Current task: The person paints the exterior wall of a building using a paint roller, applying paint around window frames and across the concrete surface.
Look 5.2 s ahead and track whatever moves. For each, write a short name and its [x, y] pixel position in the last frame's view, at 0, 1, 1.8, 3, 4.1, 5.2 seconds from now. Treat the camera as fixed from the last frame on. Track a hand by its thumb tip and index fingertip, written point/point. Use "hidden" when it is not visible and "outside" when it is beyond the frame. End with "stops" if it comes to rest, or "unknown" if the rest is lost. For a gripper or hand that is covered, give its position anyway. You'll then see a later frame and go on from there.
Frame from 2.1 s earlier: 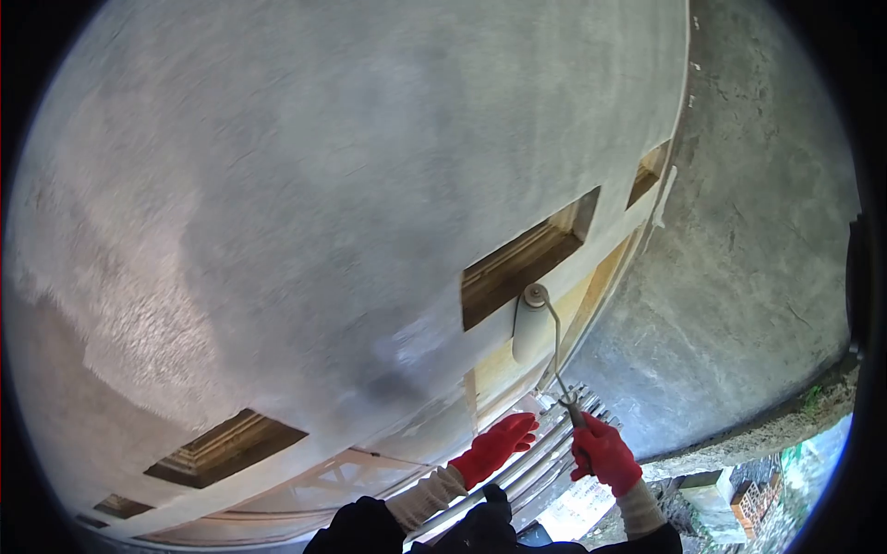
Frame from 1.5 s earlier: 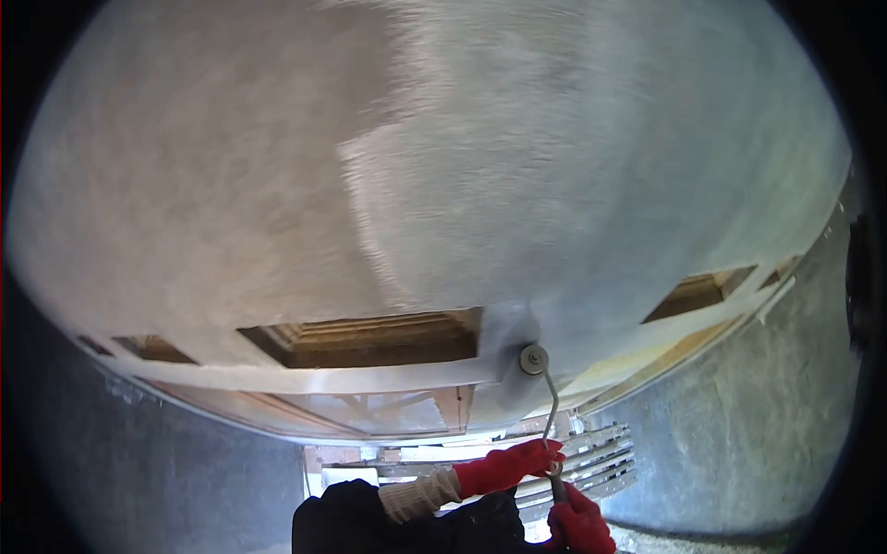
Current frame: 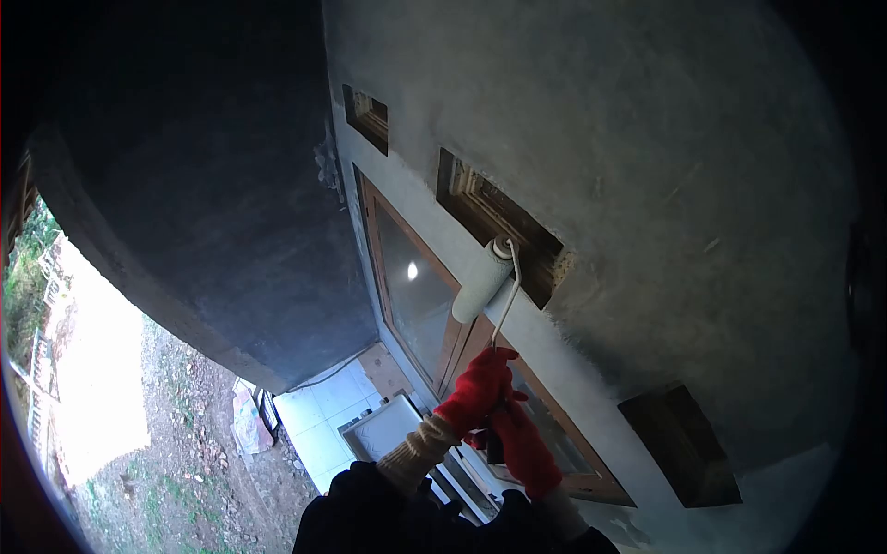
paint roller: [482, 284] [503, 302] outside hidden outside [647, 499]
left hand: [503, 351]/[515, 353] [530, 384]/[537, 381] outside outside outside outside
right hand: [498, 411]/[489, 397] [512, 435]/[518, 412] outside unknown

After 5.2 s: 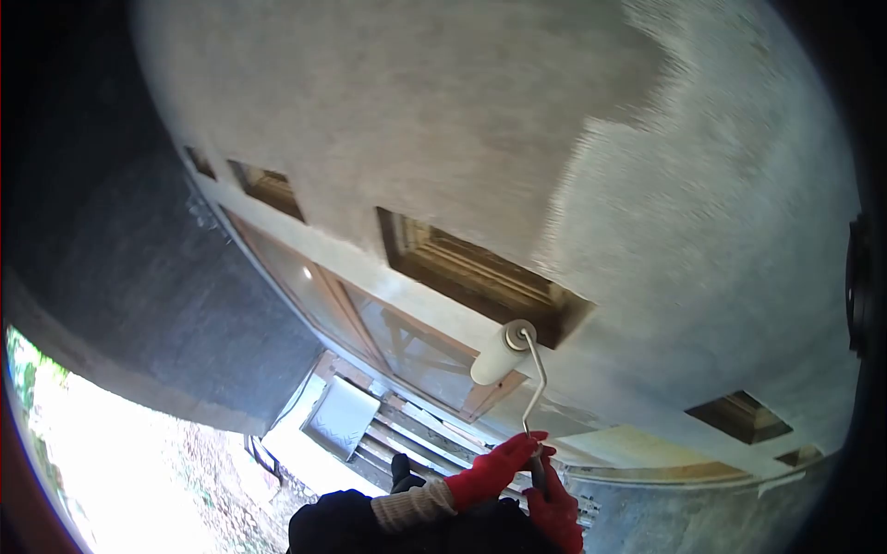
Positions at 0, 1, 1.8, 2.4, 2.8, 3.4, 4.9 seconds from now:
paint roller: [502, 356] [278, 235] [229, 210] [206, 197] [193, 189] [185, 182] [187, 182]
left hand: [534, 445]/[549, 437] [306, 284]/[326, 278] [238, 239]/[253, 238] [215, 222]/[226, 220] [201, 204]/[211, 202] [192, 192]/[201, 190] [193, 193]/[203, 192]
right hand: [532, 488]/[546, 455] [332, 338]/[331, 314] [254, 195]/[254, 192] [247, 186]/[251, 181] [246, 185]/[250, 182] [246, 183]/[247, 180] [255, 183]/[257, 182]

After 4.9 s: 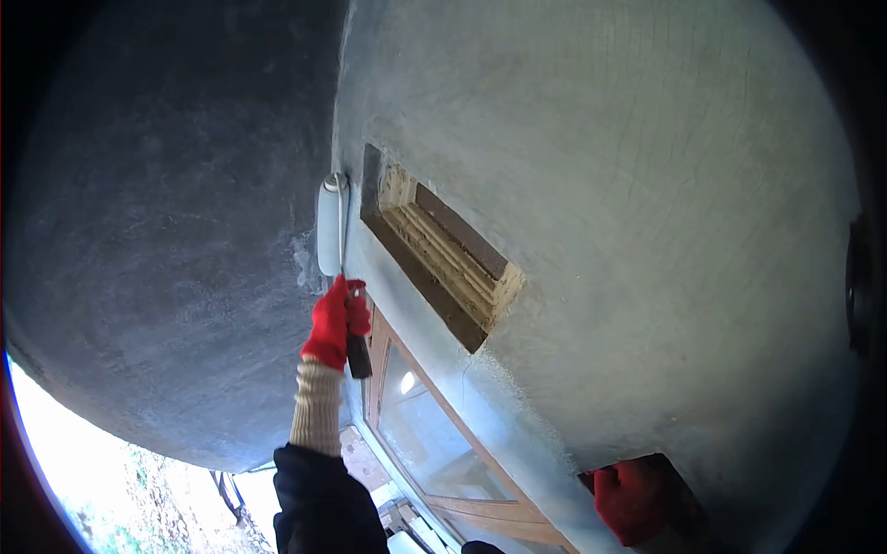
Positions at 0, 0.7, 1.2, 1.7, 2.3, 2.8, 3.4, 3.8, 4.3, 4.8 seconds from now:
paint roller: [333, 229] [327, 402] outside outside hidden hidden hidden hidden hidden hidden
left hand: [340, 266]/[362, 276] [376, 441]/[389, 440] outside outside unknown
right hand: [606, 463]/[605, 455] [606, 467]/[616, 471] outside outside unknown

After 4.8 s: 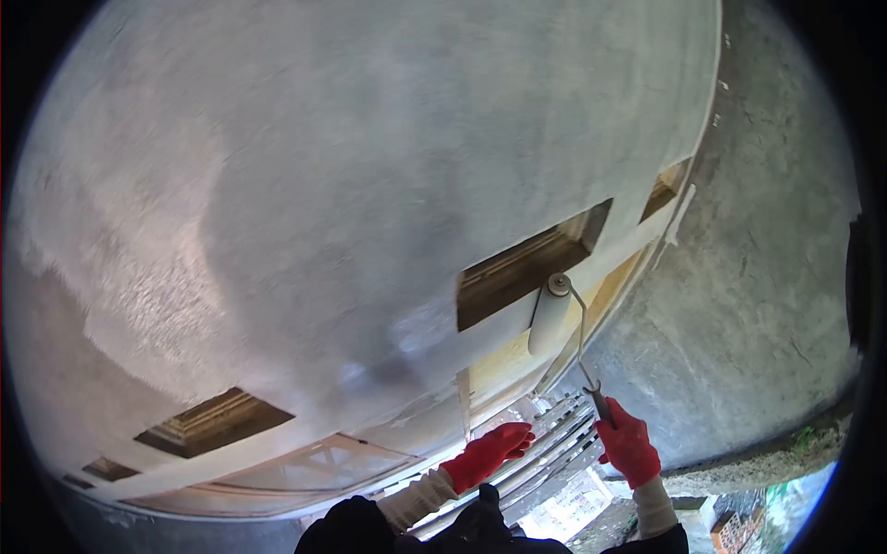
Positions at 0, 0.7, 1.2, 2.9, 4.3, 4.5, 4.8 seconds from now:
paint roller: [550, 317] [357, 416] [220, 471] [145, 497] [484, 452] [636, 330] [687, 228]
left hand: [519, 428]/[529, 425] [412, 485]/[434, 466] [271, 506]/[286, 489] [183, 515]/[182, 512] [472, 535]/[487, 518] [496, 460]/[504, 456] [519, 425]/[524, 424]
right hand: [602, 419]/[602, 400] [457, 518]/[457, 490] [311, 534]/[291, 501] [191, 532]/[184, 521] outside [615, 439]/[616, 438] [685, 287]/[684, 292]

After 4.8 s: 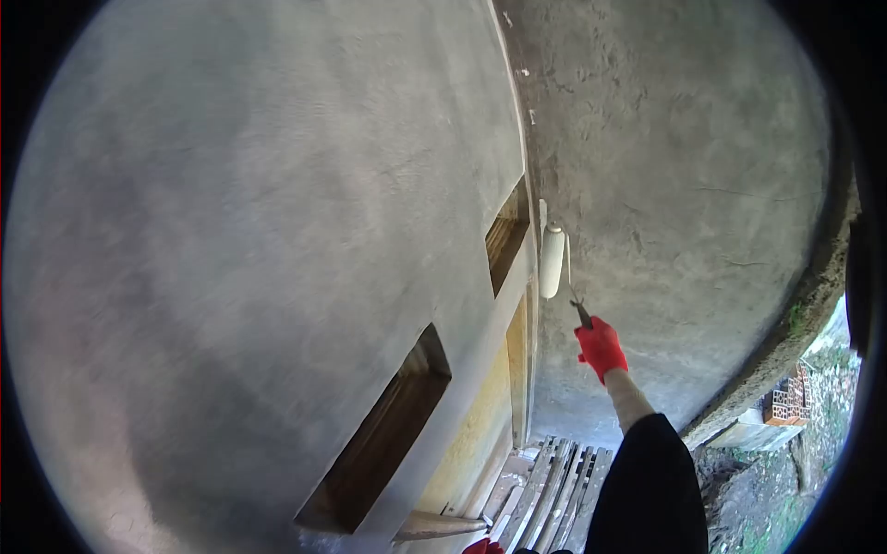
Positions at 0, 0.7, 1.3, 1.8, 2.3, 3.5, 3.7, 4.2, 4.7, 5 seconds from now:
paint roller: [552, 263] [537, 251] [513, 320] [454, 434] outside hidden hidden hidden hidden hidden
left hand: [482, 549]/[488, 542] [475, 531]/[484, 529] [497, 497]/[508, 490] [491, 533]/[502, 523] outside unknown
right hand: [581, 326]/[583, 330] [575, 300]/[577, 303] [580, 389]/[577, 377] [557, 507]/[552, 484] outside unknown

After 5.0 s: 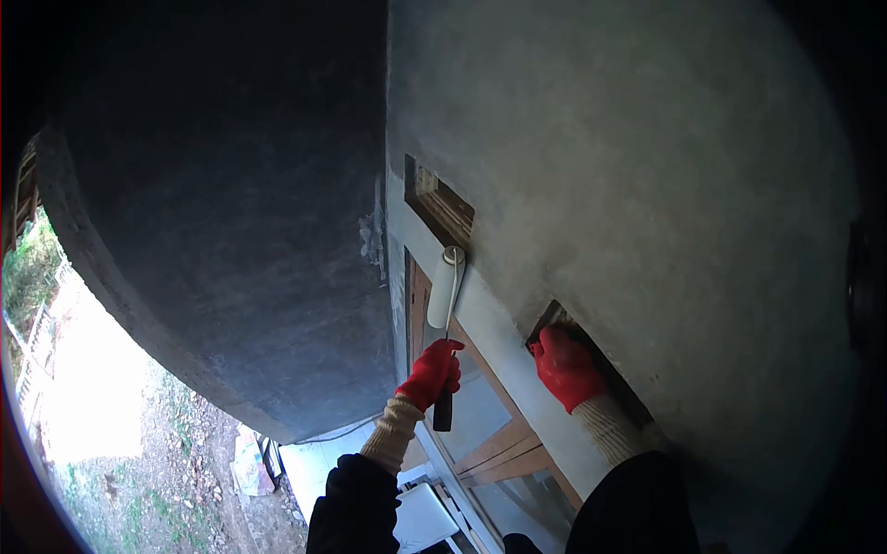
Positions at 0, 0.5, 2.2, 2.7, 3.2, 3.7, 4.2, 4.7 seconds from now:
paint roller: [446, 289] [403, 225] hidden hidden outside hidden hidden hidden
left hand: [450, 343]/[462, 346] [408, 262]/[416, 266] unknown

